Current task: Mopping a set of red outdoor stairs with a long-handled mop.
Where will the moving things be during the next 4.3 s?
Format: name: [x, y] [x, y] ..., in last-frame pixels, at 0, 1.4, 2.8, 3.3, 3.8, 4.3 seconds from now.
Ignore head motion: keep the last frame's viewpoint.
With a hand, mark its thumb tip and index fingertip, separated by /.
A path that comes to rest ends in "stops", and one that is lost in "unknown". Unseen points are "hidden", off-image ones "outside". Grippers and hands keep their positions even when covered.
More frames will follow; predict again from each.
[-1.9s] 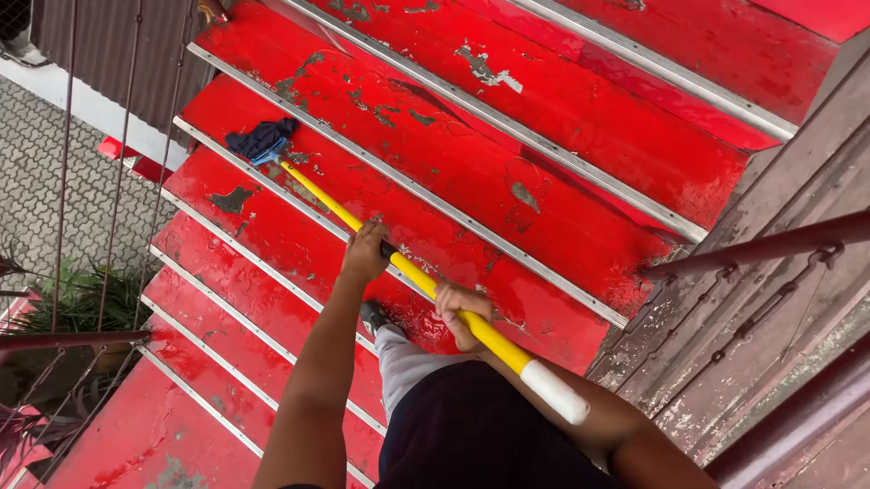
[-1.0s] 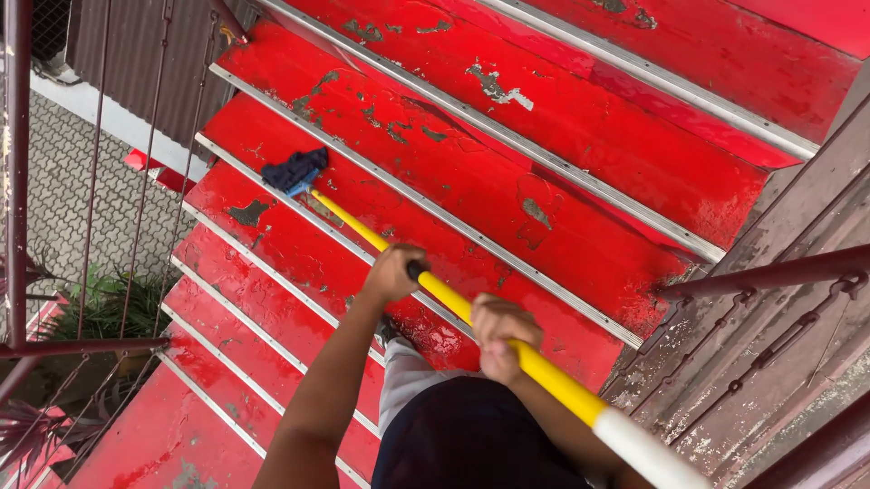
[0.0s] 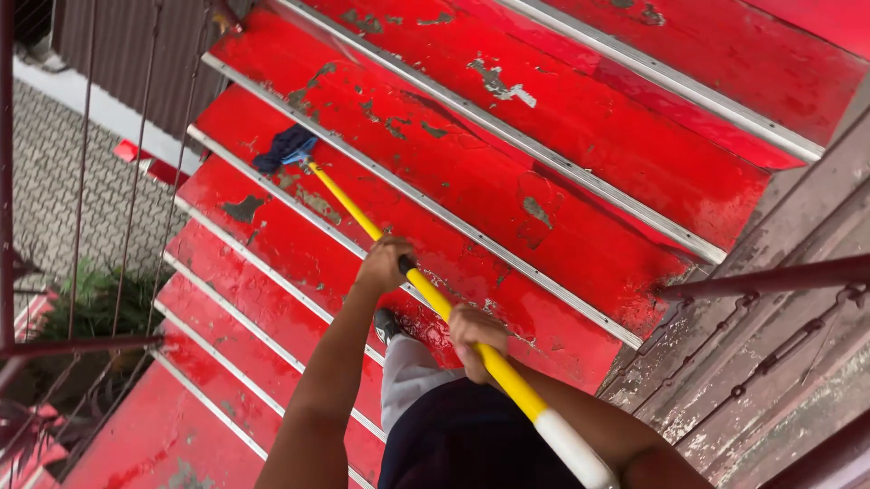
yellow-handled mop: [406, 265] [374, 298] [350, 272] [353, 268] [476, 330] [562, 401]
left hand: [405, 269]/[412, 261] [384, 289]/[385, 283] [369, 268]/[352, 267] [365, 275]/[379, 249] [487, 323]/[484, 315] [562, 377]/[539, 379]
right hand: [457, 345]/[464, 347] [431, 376]/[442, 378] [402, 331]/[413, 336] [401, 328]/[410, 332] [606, 450]/[611, 452] outside

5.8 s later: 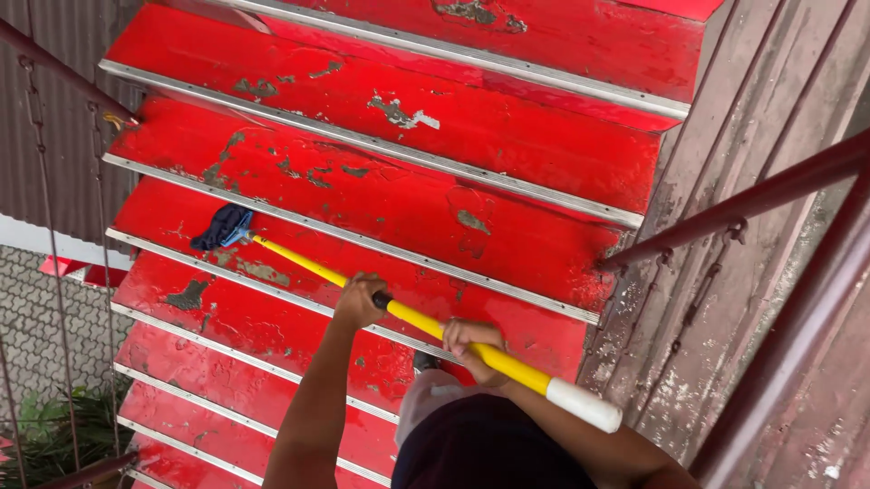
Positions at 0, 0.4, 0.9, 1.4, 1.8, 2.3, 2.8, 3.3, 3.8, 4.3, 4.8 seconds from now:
yellow-handled mop: [382, 300] [395, 293] [523, 351] [471, 312] [452, 309] [528, 338] [444, 299] [512, 296] [416, 298] [540, 303] [447, 322]
left hand: [389, 302]/[384, 298] [400, 288]/[391, 288] [521, 330]/[503, 337] [459, 308]/[457, 303] [442, 301]/[438, 297] [517, 328]/[504, 331] [437, 297]/[432, 293] [505, 290]/[492, 294] [407, 301]/[403, 296] [526, 306]/[520, 303] [443, 321]/[435, 320]
right hand: [454, 349]/[465, 351] [476, 335]/[481, 347] [749, 483]/[721, 470] [602, 366]/[587, 368] [562, 353]/[561, 362] [745, 416]/[705, 409] [544, 337]/[545, 343] [729, 344]/[690, 347] [507, 337]/[511, 338] [772, 338]/[741, 346] [560, 366]/[557, 369]

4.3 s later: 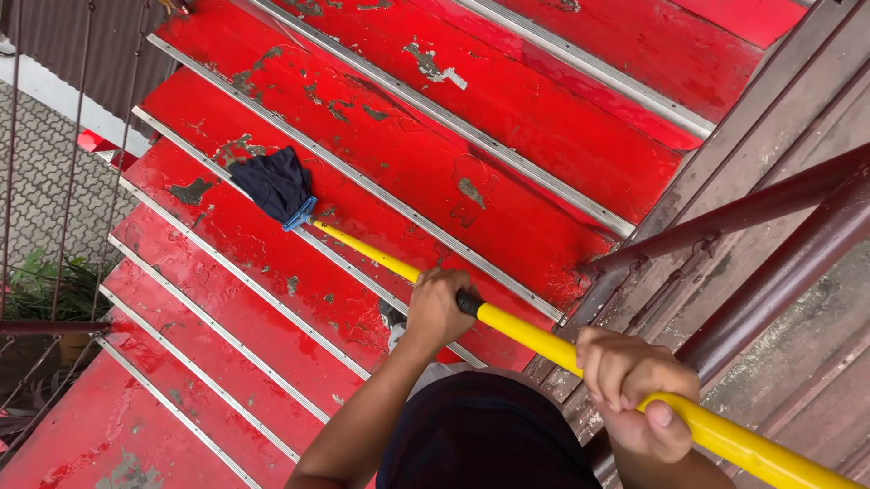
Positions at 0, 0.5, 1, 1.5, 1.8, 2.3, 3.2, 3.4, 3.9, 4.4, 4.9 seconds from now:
yellow-handled mop: [469, 303] [385, 297] [473, 316] [438, 307] [385, 278] [454, 357] [458, 331] [429, 301] [387, 274] [449, 229] [351, 104]
left hand: [470, 301]/[464, 297] [392, 294]/[384, 291] [476, 310]/[472, 306] [447, 293]/[435, 294] [388, 272]/[387, 267] [462, 351]/[464, 331] [479, 319]/[457, 319] [451, 294]/[431, 291] [405, 270]/[396, 264] [458, 239]/[445, 224] [308, 160]/[304, 141]
right hand: [661, 411]/[637, 408] [467, 372]/[469, 373] [655, 434]/[626, 428] [584, 416]/[565, 405] [461, 345]/[463, 348] outside outside/[619, 476] [560, 425]/[549, 410] [459, 355]/[460, 355] [613, 201]/[608, 192] [291, 107]/[307, 114]

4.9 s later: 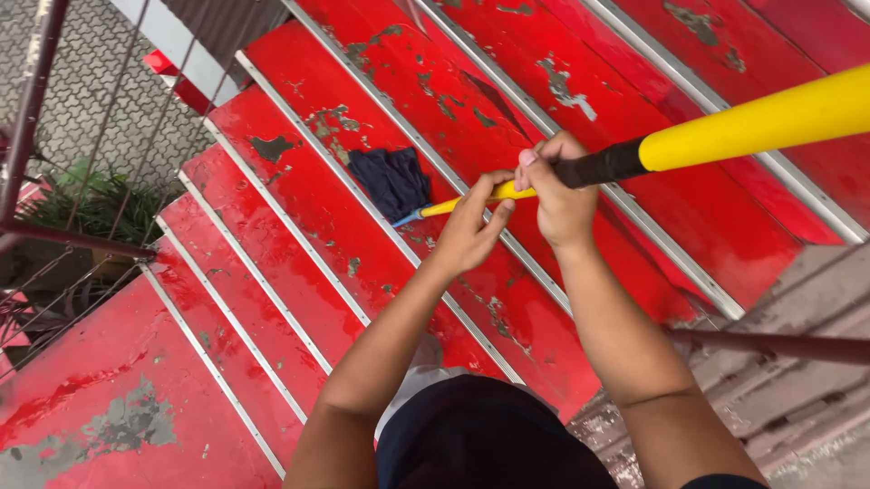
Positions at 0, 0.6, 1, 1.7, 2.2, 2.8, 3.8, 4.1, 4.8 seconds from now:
yellow-handled mop: [595, 167] outside outside outside [320, 27] [375, 4] outside [391, 47] outside
left hand: [511, 206]/[506, 182] [382, 68]/[363, 28] outside outside [303, 9]/[307, 10] outside outside outside outside
right hand: [531, 156]/[547, 168] [376, 70]/[380, 72] [352, 48]/[357, 44] [313, 4]/[323, 10] [364, 117]/[379, 120] [361, 30]/[398, 34] outside [380, 61]/[395, 63] outside

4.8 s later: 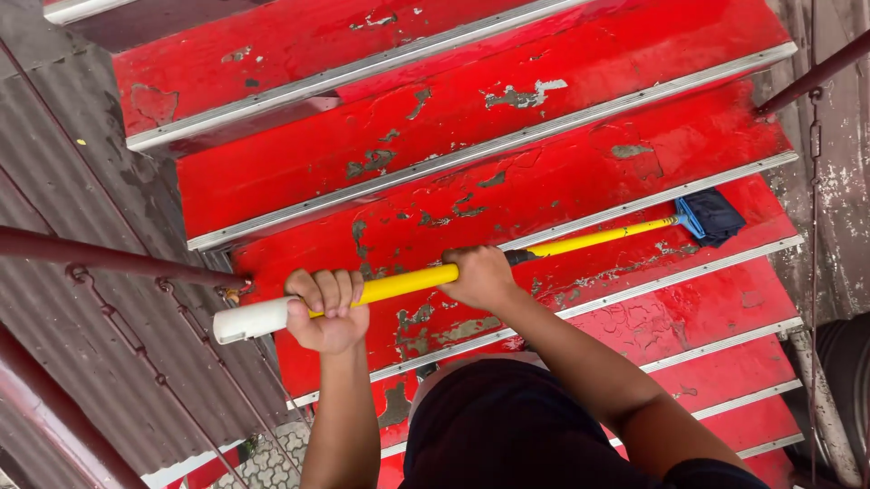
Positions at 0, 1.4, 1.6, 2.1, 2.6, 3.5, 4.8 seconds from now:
yellow-handled mop: [518, 257] [479, 267] [508, 257] [498, 275] [484, 289] [442, 307] [370, 341]
left hand: [298, 293]/[317, 302] [289, 297]/[297, 309] [339, 278]/[345, 289] [325, 312]/[331, 321] [298, 336]/[310, 344] [223, 376]/[231, 382] [126, 427]/[152, 432]
right hand: [439, 273]/[446, 265] [417, 285]/[420, 275] [444, 268]/[452, 266] [438, 297]/[443, 289] [420, 305]/[428, 298] [372, 317]/[384, 315] [309, 373]/[322, 358]

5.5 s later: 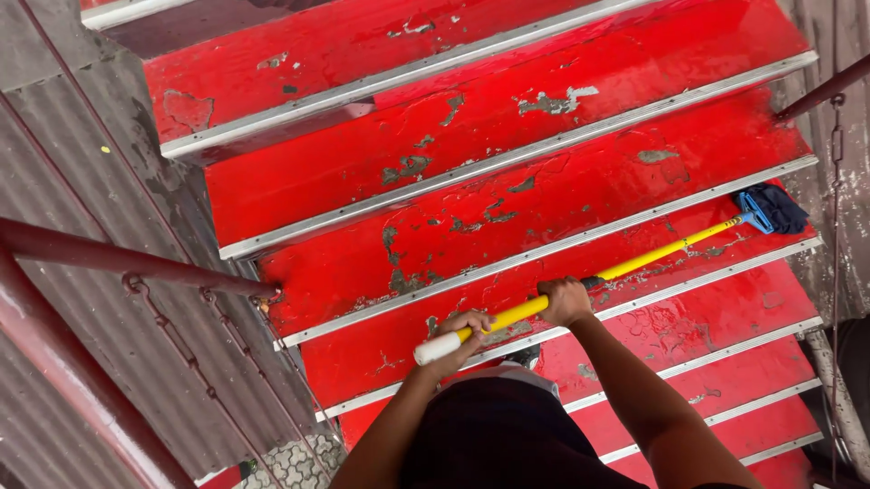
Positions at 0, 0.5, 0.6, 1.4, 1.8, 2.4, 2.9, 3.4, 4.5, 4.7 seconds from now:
yellow-handled mop: [591, 281] [482, 300] [496, 298] [596, 260] [503, 340] [542, 315] [480, 342] [518, 314] [436, 346] [482, 316]
left hand: [480, 332]/[476, 332] [258, 393]/[284, 393] [289, 372]/[307, 378] [467, 311]/[464, 323] [313, 412]/[316, 420] [405, 363]/[409, 379] [246, 416]/[263, 428] [344, 364]/[355, 376] [199, 417]/[229, 422] [346, 352]/[346, 339]
right hand: [532, 298]/[542, 297] [403, 324]/[422, 321] [421, 317]/[434, 311] [530, 283]/[538, 281] [423, 351]/[448, 348] [486, 324]/[496, 323] [399, 352]/[417, 348] [447, 323]/[465, 324] [361, 356]/[383, 354] [427, 330]/[433, 319]

